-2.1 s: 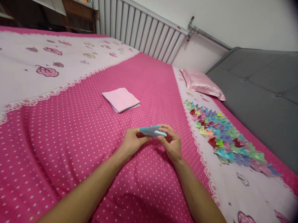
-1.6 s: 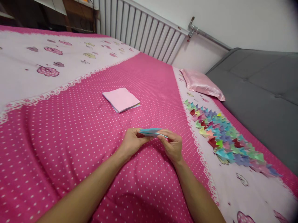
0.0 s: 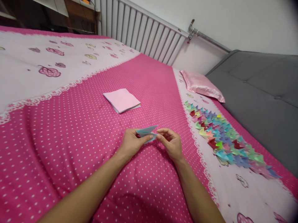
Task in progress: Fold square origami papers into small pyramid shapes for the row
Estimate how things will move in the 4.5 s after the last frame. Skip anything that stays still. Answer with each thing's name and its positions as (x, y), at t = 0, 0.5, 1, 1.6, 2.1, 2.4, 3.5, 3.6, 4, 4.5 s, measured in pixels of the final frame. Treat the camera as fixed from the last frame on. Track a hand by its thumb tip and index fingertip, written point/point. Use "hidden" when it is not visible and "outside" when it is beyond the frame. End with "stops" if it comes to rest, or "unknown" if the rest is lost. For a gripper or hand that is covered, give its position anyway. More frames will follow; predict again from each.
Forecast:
light blue origami paper: (147, 131) (148, 136) (154, 137) (153, 136) (152, 132) (152, 132) (148, 135) (149, 134) (148, 134) (147, 137)
left hand: (155, 136)/(153, 134) (156, 138)/(153, 140) (159, 139)/(160, 132) (151, 129)/(155, 134) (155, 137)/(154, 138) (155, 138)/(157, 135) (154, 137)/(154, 136) (153, 136)/(153, 135) (153, 135)/(153, 134) (154, 138)/(155, 138)
right hand: (157, 136)/(157, 133) (156, 138)/(155, 140) (161, 139)/(160, 124) (156, 137)/(157, 131) (156, 137)/(156, 129) (156, 137)/(155, 130) (155, 138)/(154, 138) (155, 138)/(155, 136) (159, 135)/(158, 137) (158, 139)/(156, 138)

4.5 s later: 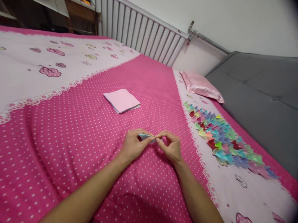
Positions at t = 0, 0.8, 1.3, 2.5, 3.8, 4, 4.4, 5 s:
light blue origami paper: (147, 138) (150, 135) (151, 134) (151, 136) (149, 137) (150, 136) (152, 137) (156, 139)
left hand: (154, 138)/(154, 138) (151, 133)/(151, 133) (155, 139)/(155, 134) (149, 132)/(151, 135) (154, 136)/(157, 134) (152, 139)/(156, 134) (156, 135)/(160, 136) (162, 144)/(161, 149)
right hand: (157, 139)/(156, 138) (163, 137)/(163, 138) (158, 137)/(160, 133) (156, 142)/(155, 134) (153, 143)/(148, 130) (155, 140)/(148, 129) (152, 139)/(155, 122) (158, 133)/(157, 138)

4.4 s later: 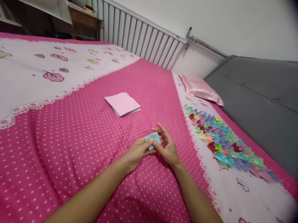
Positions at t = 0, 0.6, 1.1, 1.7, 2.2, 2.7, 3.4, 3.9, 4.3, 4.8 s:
light blue origami paper: (153, 140) (157, 142) (151, 140) (149, 142) (147, 143) (147, 143) (149, 142) (150, 142) (151, 141) (150, 143)
left hand: (157, 138)/(161, 139) (162, 147)/(162, 153) (153, 143)/(147, 150) (148, 144)/(149, 138) (146, 147)/(147, 135) (145, 150)/(143, 137) (146, 150)/(144, 136) (146, 149)/(148, 137) (145, 143)/(148, 138) (145, 147)/(150, 139)
right hand: (153, 142)/(156, 125) (159, 136)/(158, 141) (153, 136)/(153, 142) (152, 138)/(150, 137) (147, 147)/(151, 137) (147, 150)/(152, 140) (151, 150)/(154, 142) (154, 150)/(154, 141) stops

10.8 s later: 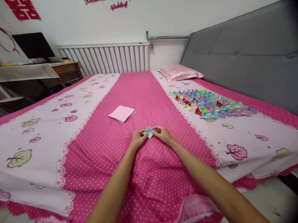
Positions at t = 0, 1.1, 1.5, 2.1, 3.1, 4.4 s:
left hand: (149, 133)/(150, 132) (150, 134)/(148, 129) (150, 134)/(150, 134) (150, 134)/(150, 134) (148, 133)/(149, 133) (143, 133)/(144, 134)

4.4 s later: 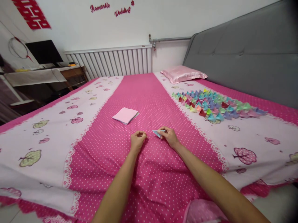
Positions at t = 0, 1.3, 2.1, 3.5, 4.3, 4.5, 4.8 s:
light blue origami paper: (157, 133) (153, 135) (153, 135) (152, 134) stops
left hand: (147, 135)/(148, 135) (151, 134)/(153, 134) (151, 134)/(153, 132) (154, 137)/(153, 133) (152, 134)/(151, 134) (150, 134)/(151, 134) (149, 134)/(150, 134)
right hand: (157, 132)/(157, 133) (154, 134)/(153, 136) (154, 134)/(152, 133) (152, 137)/(153, 133) (151, 135)/(153, 136) (150, 135)/(152, 136) (149, 136)/(150, 136)

